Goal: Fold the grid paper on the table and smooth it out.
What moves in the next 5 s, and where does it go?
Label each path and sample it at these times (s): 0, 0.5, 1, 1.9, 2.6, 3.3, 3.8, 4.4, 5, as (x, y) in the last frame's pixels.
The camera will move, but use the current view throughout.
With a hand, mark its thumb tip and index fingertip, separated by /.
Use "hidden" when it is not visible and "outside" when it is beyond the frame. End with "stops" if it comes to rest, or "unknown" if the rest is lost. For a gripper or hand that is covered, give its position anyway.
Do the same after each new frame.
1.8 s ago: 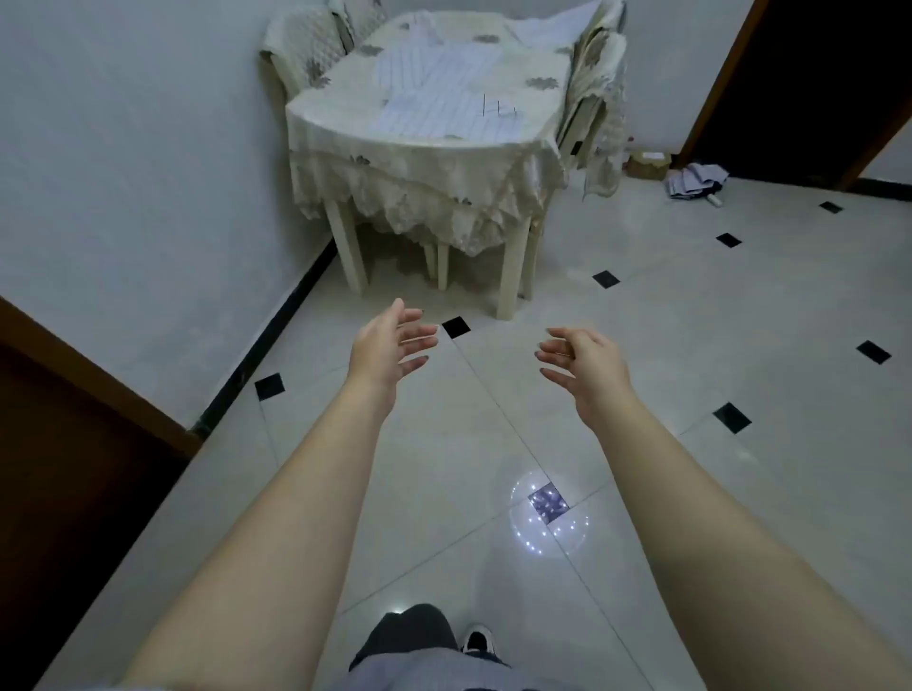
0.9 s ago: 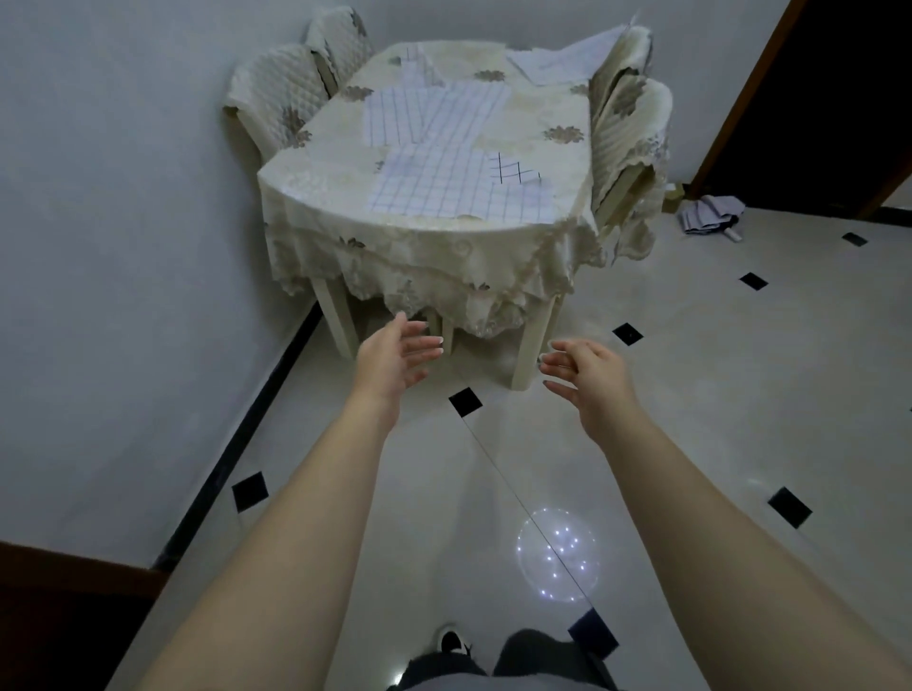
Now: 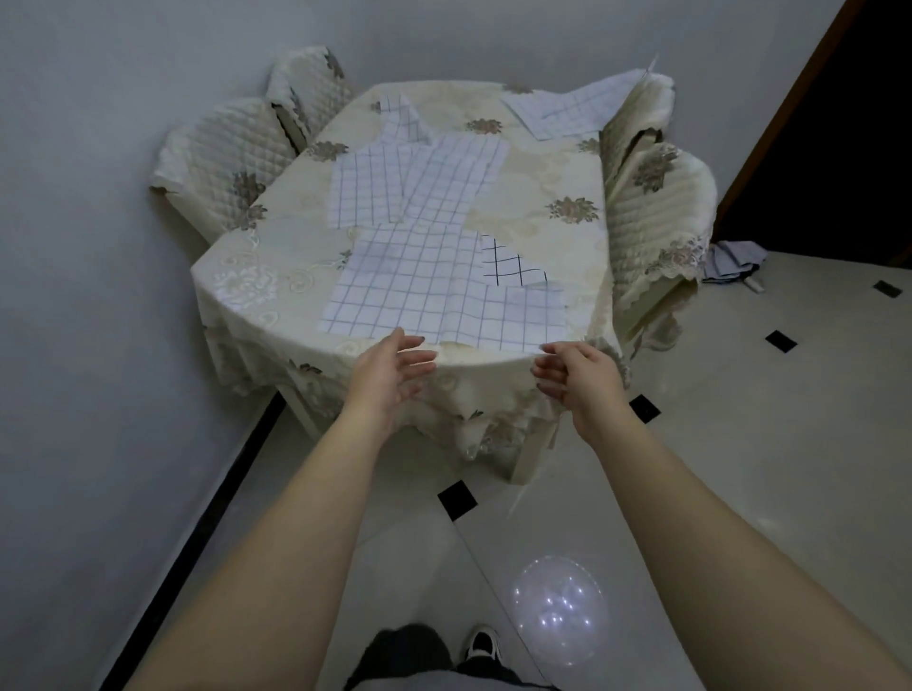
white grid-patterned sheet: (443, 289) (443, 289) (443, 289) (443, 289) (450, 287) (446, 266) (443, 276) (439, 253) (440, 217)
left hand: (399, 331)/(424, 342) (392, 257)/(412, 269) (399, 224)/(414, 238) (370, 264)/(352, 254) (372, 231)/(368, 236) (345, 226)/(343, 232) (342, 229)/(346, 233) (365, 192)/(365, 195) (436, 150)/(440, 148)
right hand: (555, 350)/(542, 350) (519, 276)/(507, 275) (496, 240)/(486, 240) (518, 279)/(497, 253) (523, 283)/(513, 253) (526, 214)/(532, 222) (525, 214)/(530, 222) (494, 187)/(498, 190) (439, 143)/(442, 150)

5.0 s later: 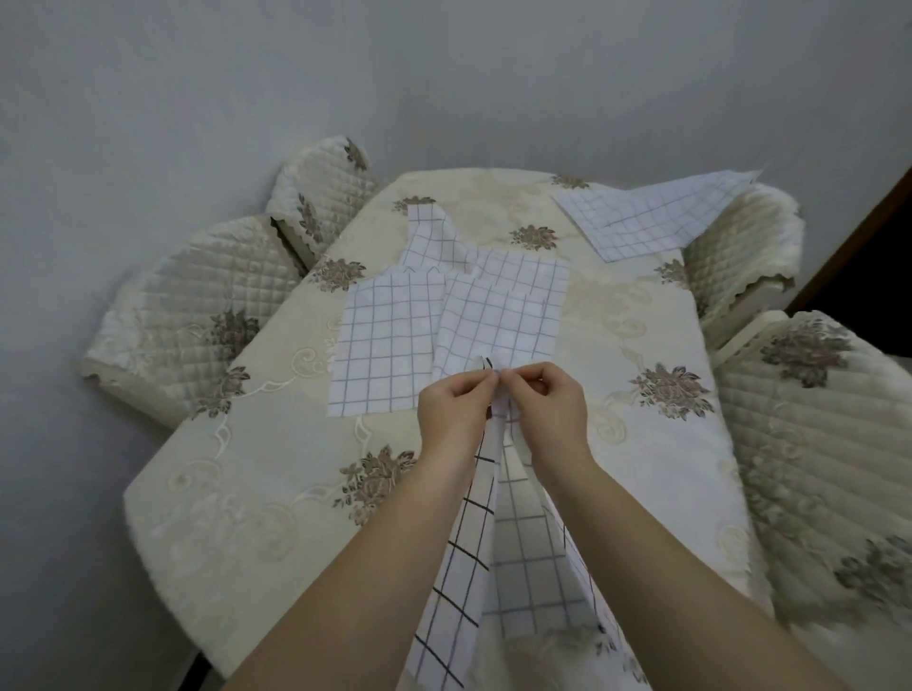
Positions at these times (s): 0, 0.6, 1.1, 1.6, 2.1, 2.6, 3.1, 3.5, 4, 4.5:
white grid-patterned sheet: (506, 534) (538, 482) (610, 452) (691, 419) (684, 339) (730, 225) (698, 329) (662, 403) (645, 456) (646, 457)
left hand: (495, 378)/(502, 374) (420, 331)/(408, 320) (485, 319)/(499, 316) (585, 315)/(589, 304) (612, 212)/(612, 216) (649, 131)/(651, 132) (610, 300)/(608, 298) (582, 415)/(584, 418) (562, 489)/(564, 480) (561, 481)/(559, 478)
right hand: (503, 371)/(506, 378) (567, 335)/(562, 331) (701, 310)/(682, 305) (809, 289)/(788, 294) (838, 236)/(828, 241) (905, 148)/(903, 147) (814, 345)/(811, 352) (764, 470)/(763, 471) (759, 561)/(738, 540) (728, 527)/(749, 536)

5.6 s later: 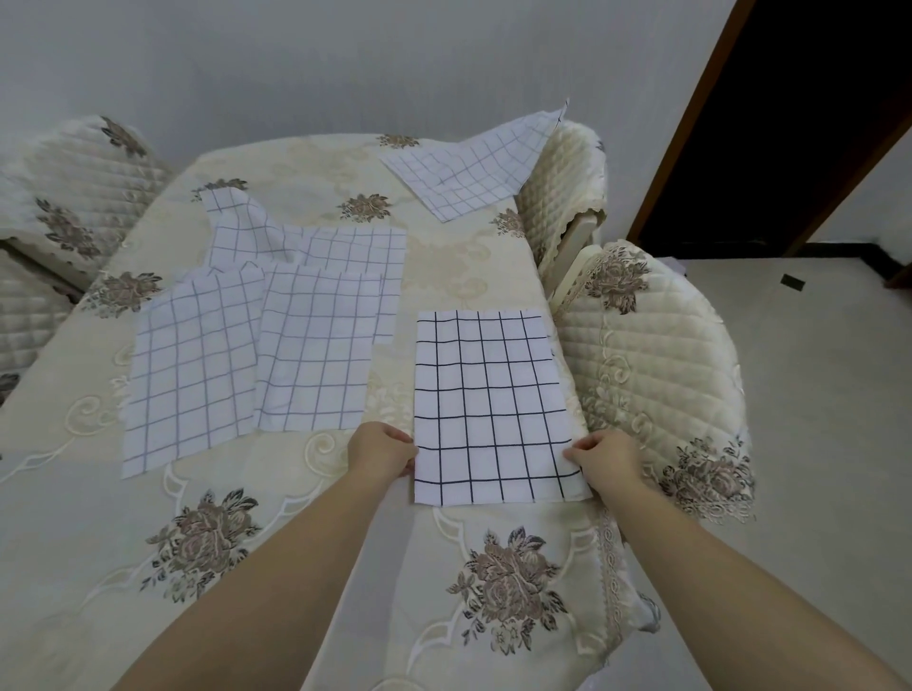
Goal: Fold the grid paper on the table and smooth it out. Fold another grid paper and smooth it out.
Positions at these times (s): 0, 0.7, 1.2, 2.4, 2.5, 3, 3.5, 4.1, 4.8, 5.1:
left hand: (413, 455)/(410, 447) (466, 471)/(456, 428) (468, 478)/(455, 434) (455, 354)/(448, 339) (456, 352)/(450, 336) (467, 429)/(464, 393) (467, 445)/(454, 401) (456, 399)/(443, 382) (276, 447)/(299, 442) (107, 549)/(134, 533)
right hand: (562, 449)/(570, 453) (472, 478)/(460, 428) (530, 461)/(547, 426) (516, 349)/(514, 326) (515, 346)/(516, 323) (470, 421)/(469, 385) (521, 424)/(532, 392) (542, 393)/(541, 383) (442, 412)/(423, 419) (274, 465)/(256, 481)

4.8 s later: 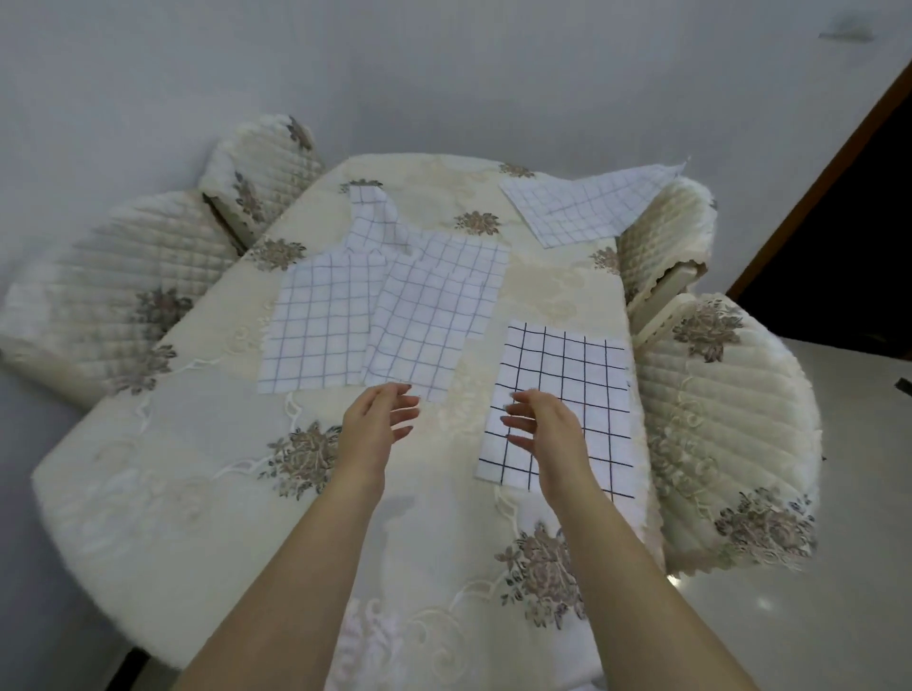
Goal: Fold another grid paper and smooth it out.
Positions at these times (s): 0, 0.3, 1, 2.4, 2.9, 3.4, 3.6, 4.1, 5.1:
white grid-patterned sheet: (370, 321) (370, 321) (370, 321) (370, 321) (370, 321) (366, 325) (357, 325) (348, 321) (382, 281)
left hand: (394, 389)/(411, 390) (268, 427)/(286, 422) outside (212, 328)/(225, 325) (240, 377)/(260, 346) (254, 382)/(278, 361) (250, 384)/(265, 386) (255, 356)/(260, 364) (249, 207)/(238, 214)
right hand: (529, 396)/(510, 399) (389, 402)/(373, 411) (63, 505)/(48, 524) (296, 350)/(295, 352) (250, 386)/(287, 349) (249, 380)/(274, 363) (249, 380)/(269, 366) (264, 364)/(270, 357) (392, 190)/(374, 201)

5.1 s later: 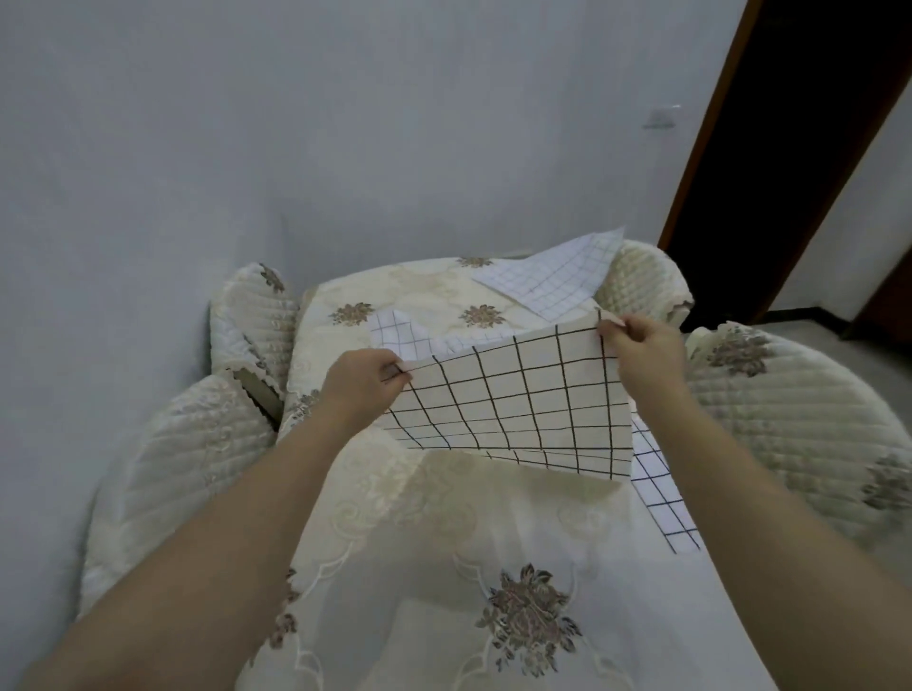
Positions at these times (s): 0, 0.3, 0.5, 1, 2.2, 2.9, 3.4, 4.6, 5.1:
white grid-patterned sheet: (513, 399) (496, 379) (487, 351) (482, 270) (479, 405) (466, 533) (461, 515) (458, 514) (455, 509)
left hand: (409, 372)/(396, 382) (374, 285)/(364, 298) (371, 223)/(368, 224) (341, 118)/(336, 119) (334, 383)/(334, 387) (324, 514)/(325, 515) (334, 471)/(333, 473) (347, 459)/(347, 463) (439, 516)/(441, 503)
right hand: (600, 320)/(594, 334) (623, 268)/(616, 272) (616, 226)/(614, 231) (632, 110)/(637, 112) (622, 379)/(617, 385) (607, 500)/(607, 514) (576, 458)/(575, 466) (542, 434)/(541, 439) (461, 519)/(454, 507)

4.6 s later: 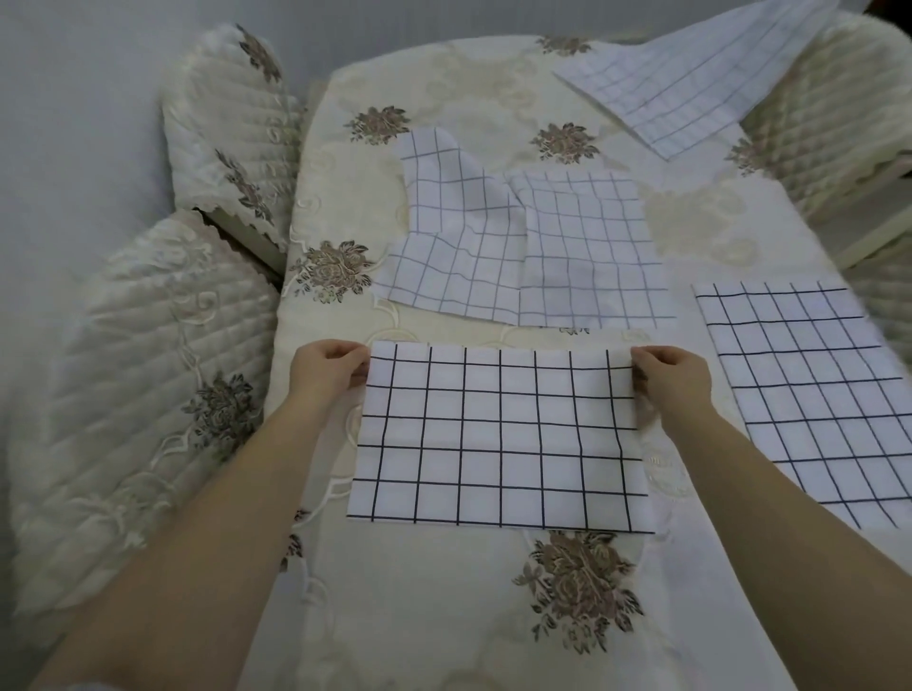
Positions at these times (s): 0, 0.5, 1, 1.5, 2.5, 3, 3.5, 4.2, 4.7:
white grid-patterned sheet: (502, 433) (500, 434) (500, 434) (500, 434) (500, 434) (500, 434) (500, 434) (483, 444) (472, 461)
left hand: (363, 353)/(364, 356) (479, 453)/(483, 432) (462, 497)/(441, 437) (434, 457)/(422, 409) (432, 415)/(403, 372) (414, 417)/(388, 380) (494, 527)/(510, 523) (544, 550)/(552, 541) (499, 578)/(506, 573)
right hand: (635, 350)/(630, 355) (507, 457)/(499, 436) (525, 495)/(545, 443) (564, 477)/(585, 429) (558, 417)/(578, 374) (616, 435)/(645, 409) (637, 513)/(669, 538) (599, 565)/(591, 564) (604, 528)/(587, 528)

